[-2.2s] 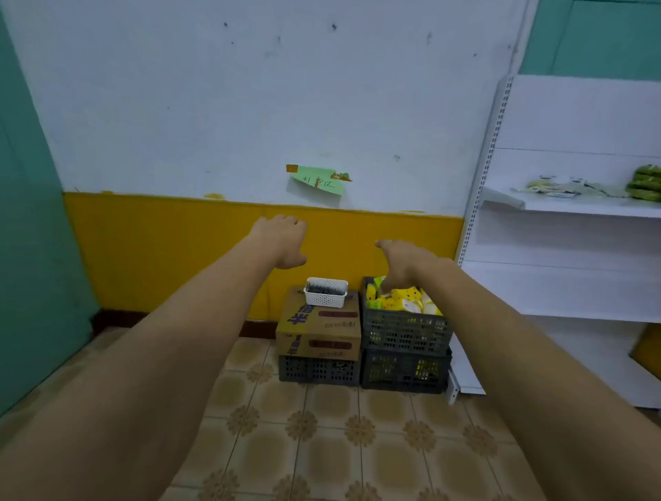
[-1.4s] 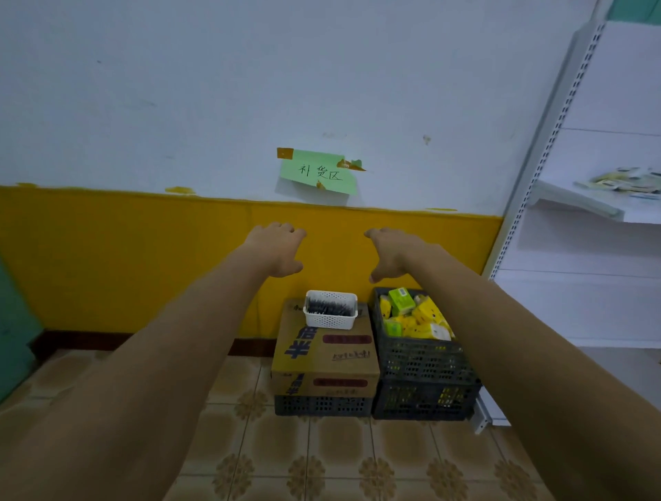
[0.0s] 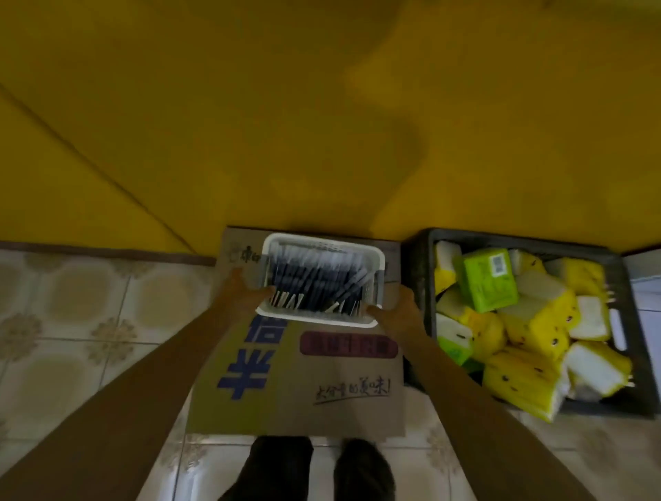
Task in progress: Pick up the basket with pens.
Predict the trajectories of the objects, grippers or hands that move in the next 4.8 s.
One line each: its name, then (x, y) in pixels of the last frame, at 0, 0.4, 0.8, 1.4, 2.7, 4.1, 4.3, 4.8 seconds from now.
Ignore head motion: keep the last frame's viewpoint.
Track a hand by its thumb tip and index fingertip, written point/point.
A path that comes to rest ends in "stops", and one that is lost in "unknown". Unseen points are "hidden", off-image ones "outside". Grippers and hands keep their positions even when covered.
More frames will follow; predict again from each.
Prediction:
white plastic basket of pens: (320, 280) (319, 284) (299, 329) outside hidden hidden hidden hidden
left hand: (276, 286)/(244, 265) (293, 282)/(271, 288) (247, 353)/(239, 370) unknown
right hand: (364, 304)/(403, 287) (352, 281)/(366, 290) (350, 312)/(373, 307) unknown

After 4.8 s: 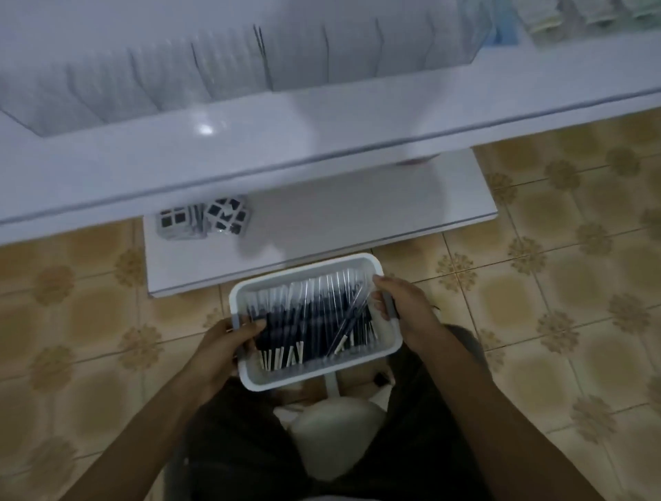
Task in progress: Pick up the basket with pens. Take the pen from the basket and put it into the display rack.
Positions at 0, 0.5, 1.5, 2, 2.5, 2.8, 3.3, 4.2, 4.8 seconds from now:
white plastic basket of pens: (315, 321) (330, 342) (322, 324) (315, 312) stops
bunch of black pens: hidden hidden hidden hidden hidden (323, 306) (319, 304) (268, 297) (208, 255)
left hand: (264, 323)/(256, 333) (293, 345)/(295, 355) (291, 330)/(291, 334) (293, 313)/(283, 313) (319, 323)/(304, 311) (325, 316)/(311, 311) (319, 312)/(313, 315) (291, 296)/(287, 295) (239, 297)/(242, 280)
right hand: (373, 278)/(375, 293) (373, 309)/(375, 316) (349, 308)/(359, 301) (331, 303)/(346, 295) (332, 311)/(333, 306) (331, 312)/(329, 310) (329, 315)/(324, 311) (254, 258)/(247, 254) (171, 207)/(188, 214)

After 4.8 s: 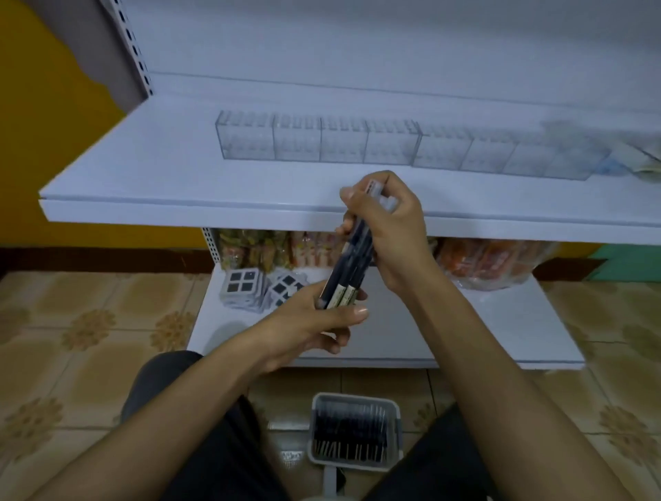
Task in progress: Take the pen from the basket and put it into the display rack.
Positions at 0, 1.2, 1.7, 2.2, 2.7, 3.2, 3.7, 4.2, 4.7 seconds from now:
bunch of black pens: (353, 253) (177, 97) (181, 101) (176, 99) (176, 96) (183, 95) stops
black pen with clear cap: hidden (192, 16) (210, 26) (192, 57) (197, 59) (152, 15) stops
black pen with clear cap: hidden hidden hidden hidden hidden (178, 64) (253, 37) (230, 78) (230, 78)
left hand: (371, 311)/(364, 303) (195, 107)/(203, 113) (195, 109)/(203, 120) (194, 109)/(201, 119) (192, 103)/(204, 123) (200, 104)/(211, 126) (200, 108)/(203, 133) stops
right hand: (343, 194)/(359, 200) (233, 54)/(237, 48) (243, 51)/(251, 46) (218, 100)/(230, 90) (229, 86)/(240, 60) (207, 91)/(206, 104) (272, 45)/(275, 23) (243, 90)/(240, 76) (242, 95)/(242, 85)

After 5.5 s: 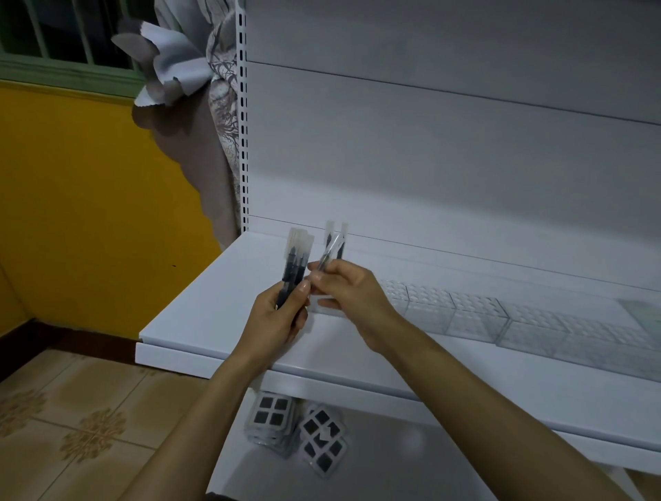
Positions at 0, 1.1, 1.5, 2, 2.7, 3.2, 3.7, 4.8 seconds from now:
black pen with clear cap: hidden hidden hidden hidden (310, 265) (344, 255) (331, 258) (326, 261)
left hand: (304, 280)/(307, 306) (302, 279)/(305, 300) (302, 279)/(306, 298) (302, 279)/(306, 300) (300, 277)/(312, 305) (300, 279)/(314, 295) (299, 279)/(314, 296) (306, 280)/(320, 302)
right hand: (314, 272)/(308, 274) (328, 251)/(336, 248) (330, 247)/(335, 249) (331, 254)/(335, 269) (309, 274)/(305, 280) (352, 247)/(349, 249) (333, 248)/(336, 252) (322, 263)/(321, 270)

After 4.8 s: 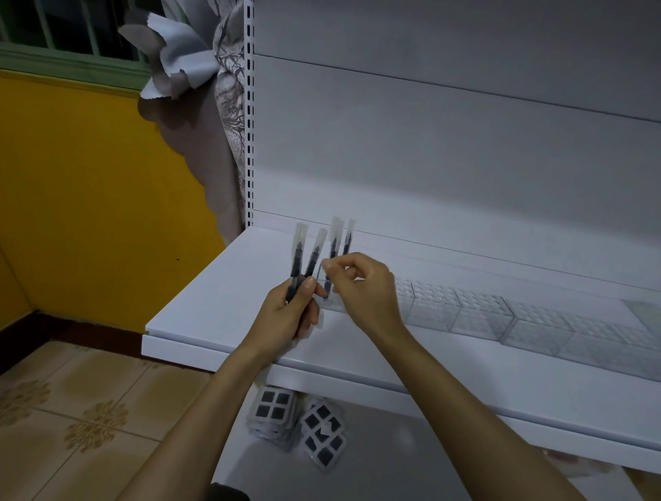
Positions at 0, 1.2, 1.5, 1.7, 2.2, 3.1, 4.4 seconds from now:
bunch of black pens: (303, 267) (306, 281) (302, 280) (302, 281) (302, 280) hidden hidden
black pen with clear cap: hidden (371, 246) (353, 250) (351, 250) (345, 257) (345, 257) hidden
black pen with clear cap: hidden (327, 280) (323, 274) (324, 275) (324, 274) (375, 254) (344, 261)
black pen with clear cap: hidden (298, 271) (294, 276) (295, 277) (295, 277) (295, 274) (300, 288)
left hand: (313, 276)/(326, 298) (303, 271)/(324, 293) (310, 277)/(314, 302) (313, 278)/(308, 302) (312, 278)/(307, 302) (297, 274)/(316, 293) (306, 276)/(317, 268)
right hand: (328, 259)/(327, 266) (370, 246)/(374, 240) (349, 250)/(357, 250) (347, 250)/(356, 248) (346, 262)/(354, 254) (377, 245)/(373, 246) (337, 266)/(361, 264)

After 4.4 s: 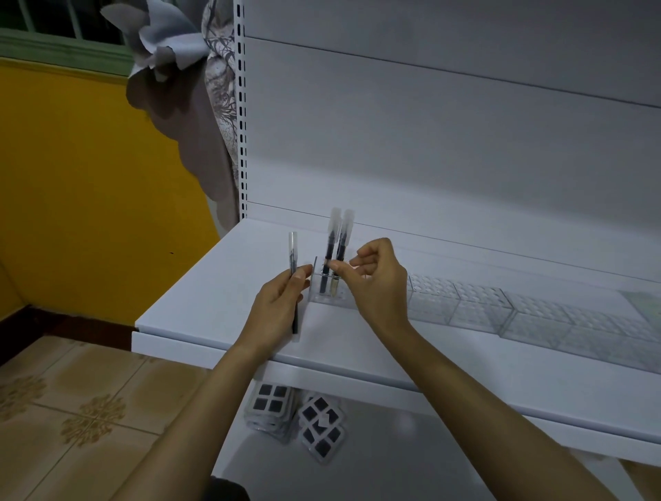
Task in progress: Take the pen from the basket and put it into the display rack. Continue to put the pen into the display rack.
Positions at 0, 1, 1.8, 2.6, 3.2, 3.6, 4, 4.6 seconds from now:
black pen with clear cap: (294, 282) (386, 231) (358, 242) (354, 249) (354, 248) (354, 248) hidden hidden
left hand: (300, 269)/(312, 261) (334, 306)/(313, 250) (335, 304)/(314, 251) (334, 302)/(320, 250) (327, 313)/(303, 277) outside/(368, 471) outside outside
right hand: (333, 258)/(358, 256) (393, 210)/(395, 214) (345, 246)/(363, 249) (351, 258)/(352, 256) (399, 308)/(405, 287) outside/(413, 471) outside outside

